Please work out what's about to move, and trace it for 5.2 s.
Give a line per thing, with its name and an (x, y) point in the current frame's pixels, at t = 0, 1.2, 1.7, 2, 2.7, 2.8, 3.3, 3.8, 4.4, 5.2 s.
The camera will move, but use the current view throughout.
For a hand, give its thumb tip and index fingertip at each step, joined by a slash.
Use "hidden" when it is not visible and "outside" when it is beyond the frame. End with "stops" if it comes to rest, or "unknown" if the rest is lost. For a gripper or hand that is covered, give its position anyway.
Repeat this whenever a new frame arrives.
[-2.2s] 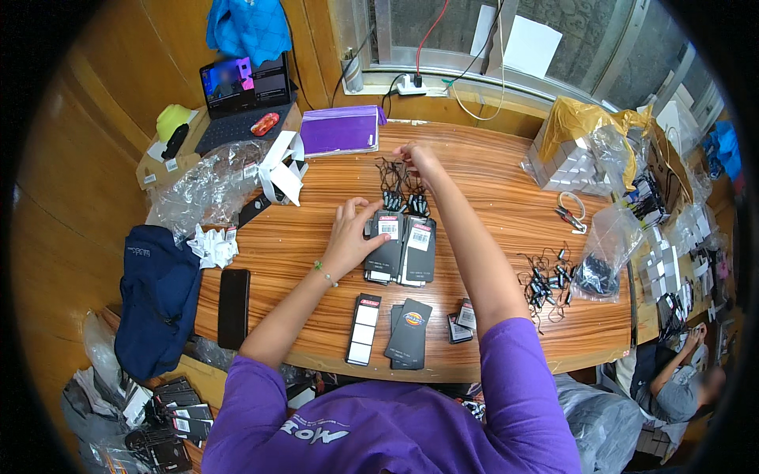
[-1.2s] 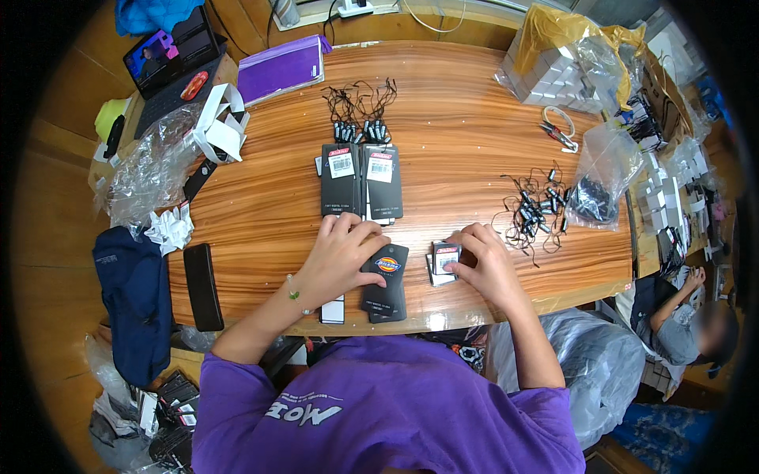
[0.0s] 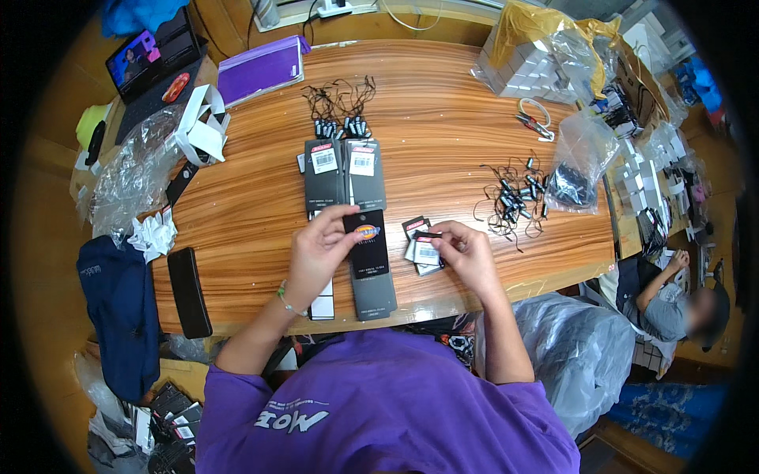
black Dickies hang tag: (368, 244) (387, 280) (382, 273) (389, 284) (360, 274) (359, 269) (344, 235) (337, 225) (345, 213) (352, 237)
small barcode tag: (427, 249) (392, 261) (380, 256) (390, 272) (356, 272) (354, 265) (342, 228) (334, 221) (340, 217) hidden
black string with plastic seal: hidden hidden (527, 218) (562, 210) (403, 236) (421, 226) (397, 213) (356, 221) (352, 221) (385, 220)
left hand: (359, 237)/(356, 209) (375, 262)/(376, 232) (371, 257)/(372, 226) (380, 271)/(383, 252) (354, 267)/(357, 253) (351, 259)/(353, 244) (340, 228)/(338, 214) (331, 223)/(327, 210) (339, 236)/(335, 228) (344, 250)/(344, 235)
right hand: (435, 242)/(431, 234) (397, 259)/(400, 232) (529, 212)/(534, 213) (574, 206)/(569, 208) (411, 233)/(403, 219) (464, 216)/(445, 204) (432, 212)/(432, 205) (357, 225)/(361, 227) (356, 222)/(358, 229) (410, 190)/(404, 199)

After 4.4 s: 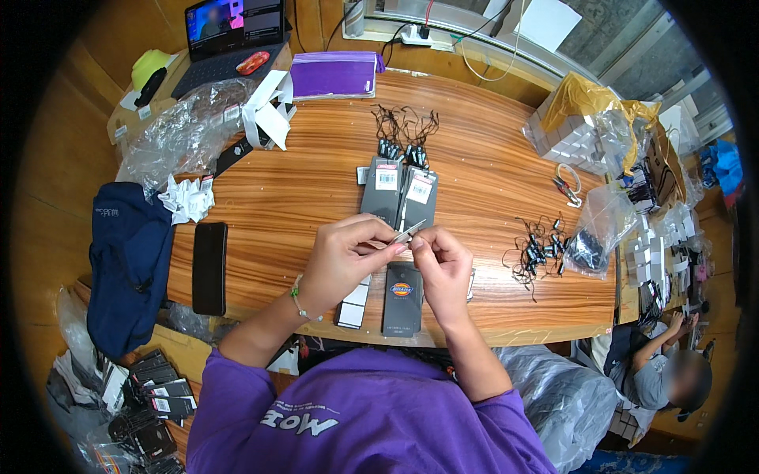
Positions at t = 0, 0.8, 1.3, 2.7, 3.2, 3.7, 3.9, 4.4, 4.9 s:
black Dickies hang tag: (409, 231) (419, 254) (478, 285) (390, 257) (404, 284) (392, 274) (386, 278) (394, 286) (384, 289)
black string with plastic seal: (410, 241) (451, 246) (490, 267) (412, 238) (412, 241) (399, 268) (396, 274) (397, 277) (397, 281)
narrow tag with white labels: (355, 297) (355, 297) (355, 288) (383, 239) (375, 255) (356, 205) (350, 203) (353, 208) (366, 214)
left hand: (397, 251)/(396, 242) (402, 264)/(407, 250) (355, 282)/(362, 240) (385, 248)/(388, 231) (391, 256)/(398, 242) (380, 258)/(394, 242) (376, 257)/(388, 247) (384, 276)/(396, 271) (381, 265)/(397, 257)
right hand: (414, 242)/(413, 249) (479, 226)/(472, 231) (536, 250)/(529, 235) (418, 248)/(428, 230) (415, 248)/(428, 219) (418, 236)/(407, 229) (411, 244)/(405, 238) (407, 266)/(409, 265) (412, 257)/(412, 259)

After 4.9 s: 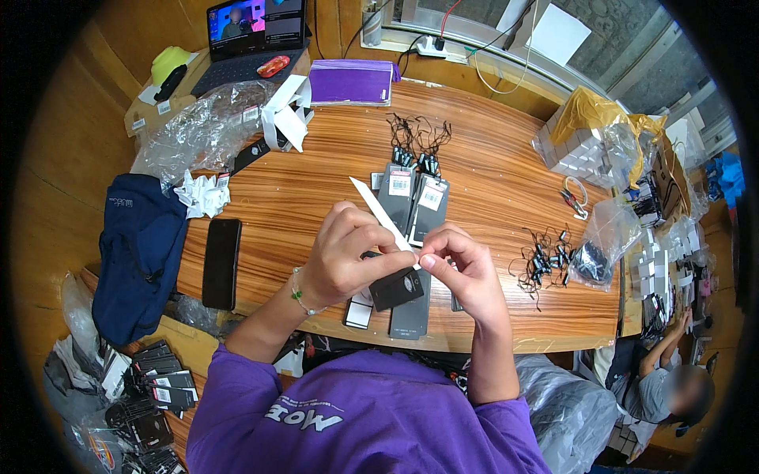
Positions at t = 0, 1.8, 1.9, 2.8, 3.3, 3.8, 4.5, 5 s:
black Dickies hang tag: (395, 288) (406, 243) (410, 246) (389, 262) (393, 275) (390, 259) (406, 244) (393, 238)
small barcode tag: hidden hidden hidden (390, 252) (390, 268) (401, 260) (415, 250) (405, 213)
black string with plastic seal: (408, 281) (478, 239) (479, 240) (403, 238) (403, 242) (416, 245) (443, 197) (452, 168)
narrow tag with white labels: (381, 216) (403, 240) (404, 241) hidden hidden hidden hidden hidden
left hand: (393, 265)/(409, 258) (401, 246)/(391, 241) (402, 249)/(391, 244) (398, 250)/(396, 237) (391, 237)/(397, 230) (396, 242)/(399, 238) (411, 245)/(400, 207) (408, 208)/(415, 193)
right hand: (423, 259)/(423, 261) (496, 230)/(483, 231) (498, 229)/(485, 231) (446, 235)/(456, 217) (417, 248)/(425, 229) (412, 253)/(426, 226) (449, 208)/(431, 228) (514, 121)/(503, 125)

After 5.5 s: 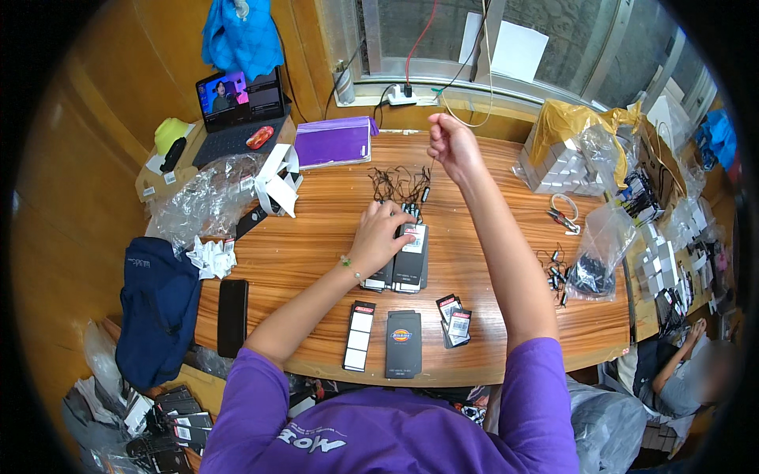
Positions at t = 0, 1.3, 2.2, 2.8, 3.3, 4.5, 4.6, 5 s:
black string with plastic seal: (426, 193) (416, 212) (416, 212) (416, 212) hidden hidden hidden hidden
black Dickies hang tag: (403, 344) (407, 340) (407, 354) (439, 312) (467, 273) (425, 246) (431, 247) (419, 226)
small barcode tag: (459, 326) (462, 324) (401, 344) (436, 309) hidden hidden hidden (417, 215)
black string with plastic seal: hidden hidden (541, 303) (560, 291) (606, 244) hidden hidden (440, 194)
left hand: (412, 240)/(411, 222) (403, 347)/(402, 313) (391, 340)/(391, 325) (418, 301)/(422, 287) (441, 260)/(451, 248) (396, 204)/(397, 198) (402, 206)/(403, 201) (406, 200)/(411, 192)
right hand: (439, 118)/(430, 120) (467, 330)/(476, 315) (537, 305)/(539, 301) (562, 299)/(567, 292) (604, 251)/(603, 242) (423, 181)/(419, 208) (419, 182)/(413, 205) (441, 187)/(430, 181)

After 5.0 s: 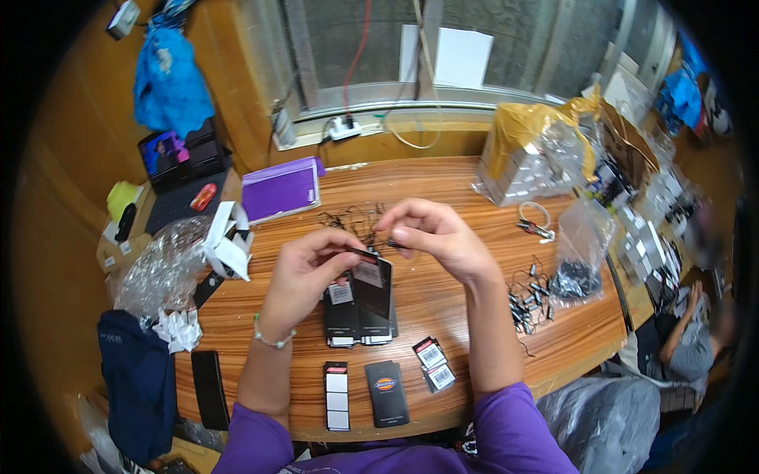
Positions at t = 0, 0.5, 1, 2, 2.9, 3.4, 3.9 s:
black Dickies hang tag: (372, 286) (339, 256) (353, 256) (344, 232) (360, 227) stops
small barcode tag: (369, 273) (334, 242) (351, 245) (344, 227) (358, 230) hidden hidden
black string with plastic seal: (391, 243) (368, 213) (378, 209) (374, 221) (365, 234) (364, 239) (363, 242)
left hand: (354, 256)/(359, 245) (323, 231)/(325, 223) (340, 234)/(345, 226) (339, 228)/(328, 216) (353, 239)/(347, 223) (351, 247)/(347, 234) (349, 253)/(347, 234)
right hand: (391, 236)/(378, 230) (463, 194)/(453, 177) (484, 190)/(485, 166) (381, 226)/(388, 228) (372, 238)/(377, 243) (367, 238)/(360, 249) (370, 236)/(382, 229)

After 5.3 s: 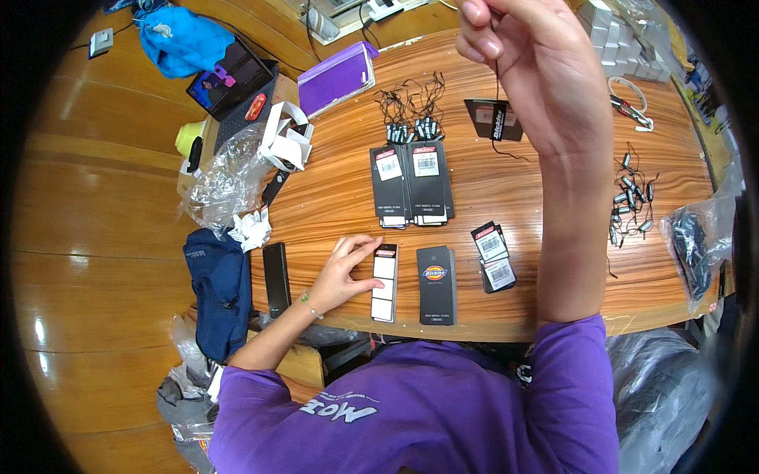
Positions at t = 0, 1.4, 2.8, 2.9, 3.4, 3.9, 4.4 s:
black Dickies hang tag: (493, 120) (388, 136) (394, 140) (391, 151) (429, 139) (420, 101) (401, 124)
small barcode tag: hidden hidden hidden (392, 133) (422, 127) (416, 99) (400, 120)
black string with plastic seal: (498, 120) (382, 89) (413, 115) (416, 118) (423, 121) (423, 102) (407, 96)
narrow tag with white labels: (384, 282) (324, 85) hidden hidden hidden hidden hidden
left hand: (382, 287)/(380, 241) (372, 103)/(365, 78) (357, 121)/(361, 104) (364, 125)/(358, 102) (401, 133)/(397, 121) (444, 141)/(419, 114) (399, 108)/(396, 95)
right hand: outside (391, 82)/(383, 61) outside outside outside outside (433, 10)/(418, 4)

